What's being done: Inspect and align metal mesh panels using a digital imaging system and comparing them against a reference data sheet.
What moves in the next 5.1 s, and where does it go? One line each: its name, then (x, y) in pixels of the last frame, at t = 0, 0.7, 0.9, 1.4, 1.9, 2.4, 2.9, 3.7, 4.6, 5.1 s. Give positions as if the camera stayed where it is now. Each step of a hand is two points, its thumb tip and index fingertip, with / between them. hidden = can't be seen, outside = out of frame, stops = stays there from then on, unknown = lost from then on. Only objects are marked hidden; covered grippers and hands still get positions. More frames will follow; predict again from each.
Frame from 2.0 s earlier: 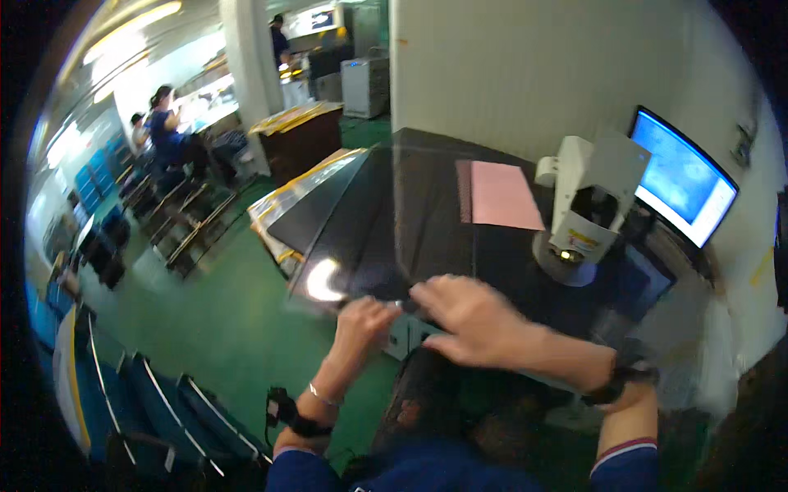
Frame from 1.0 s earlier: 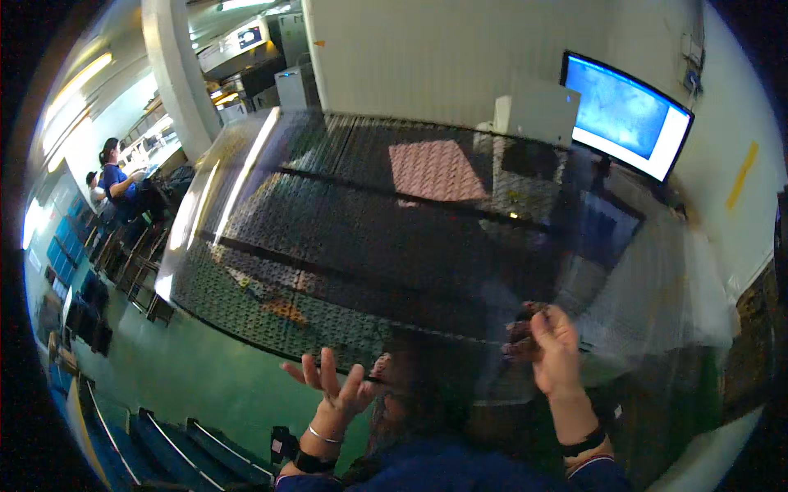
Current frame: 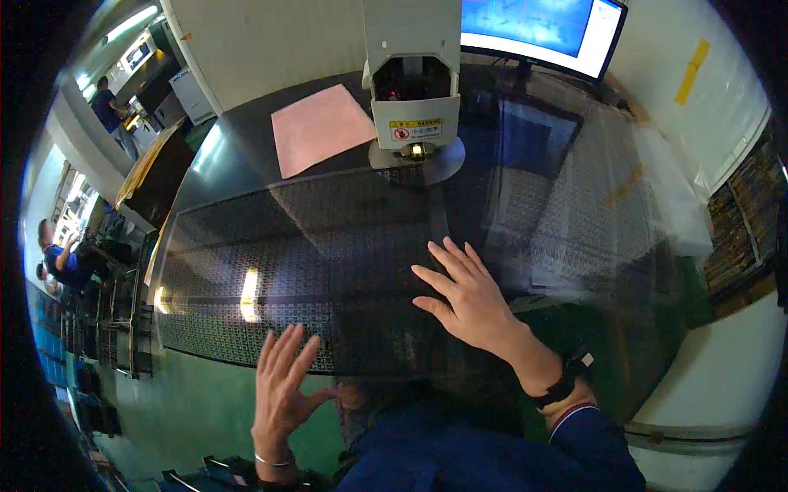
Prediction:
black patterned mesh panel: (308, 273) (338, 260) (335, 254) (335, 246) (336, 244) (324, 245) (311, 249) (309, 253) (302, 253) (302, 253)
left hand: (325, 383)/(317, 341) (384, 272)/(377, 223) (389, 268)/(381, 222) (389, 254)/(381, 210) (392, 250)/(384, 207) (402, 256)/(395, 211) (401, 252)/(394, 212) unknown
right hand: (420, 304)/(421, 268) (430, 290)/(431, 263) (432, 288)/(434, 259) (438, 286)/(440, 255) (438, 283)/(441, 254) (438, 279)/(442, 255) (436, 275)/(442, 252) (429, 275)/(434, 255) unknown

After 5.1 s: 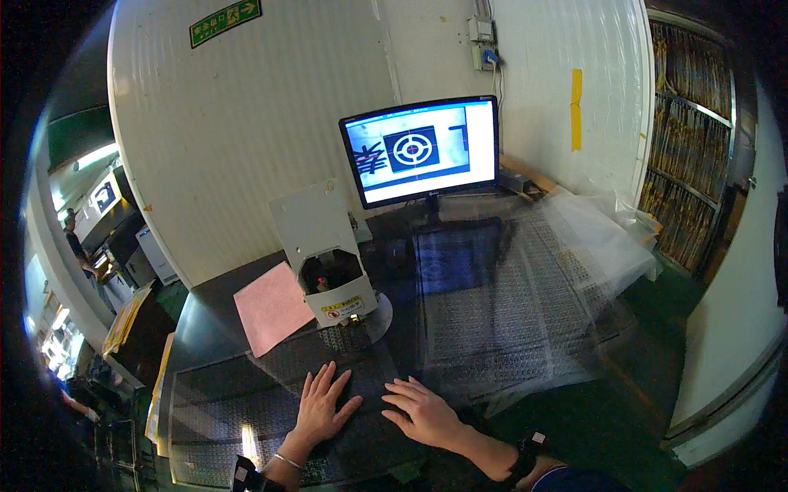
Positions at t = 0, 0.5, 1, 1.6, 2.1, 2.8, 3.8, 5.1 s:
black patterned mesh panel: (283, 416) (285, 415) (280, 414) hidden hidden (294, 388) hidden (295, 386)
right hand: (387, 414)/(388, 398) (405, 417)/(398, 395) (405, 192)/(411, 176) (410, 272)/(430, 242) (421, 266)/(443, 234) (389, 256)/(393, 240) stops

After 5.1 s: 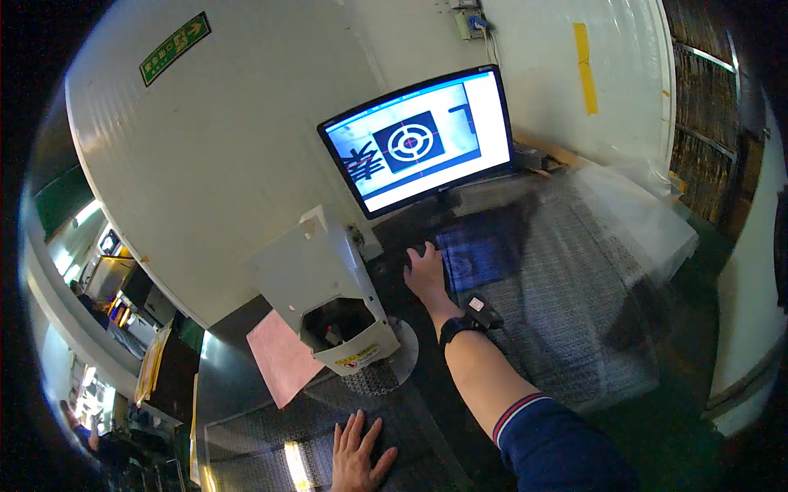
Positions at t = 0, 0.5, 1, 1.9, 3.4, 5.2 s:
black patterned mesh panel: (323, 443) hidden hidden hidden hidden (335, 419)

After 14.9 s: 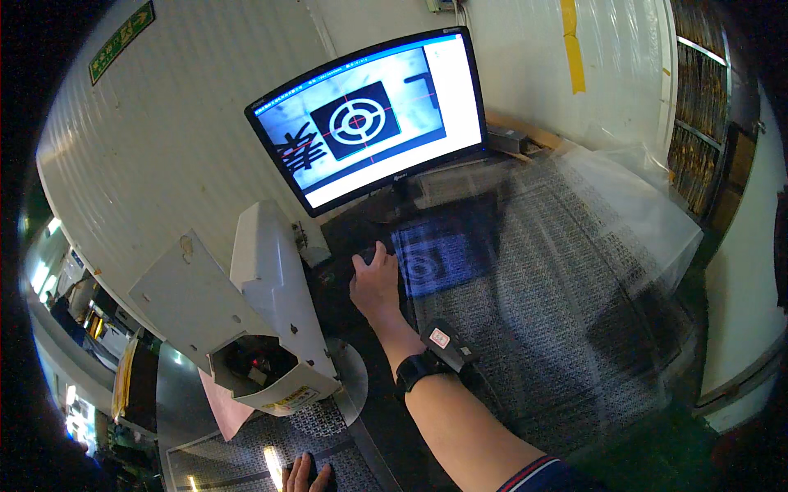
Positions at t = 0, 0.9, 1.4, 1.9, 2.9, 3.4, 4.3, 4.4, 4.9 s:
black patterned mesh panel: hidden (274, 480) outside outside outside hidden hidden hidden hidden
right hand: (360, 274)/(360, 256) (355, 276)/(358, 246) (427, 364)/(412, 307) outside outside outside unknown

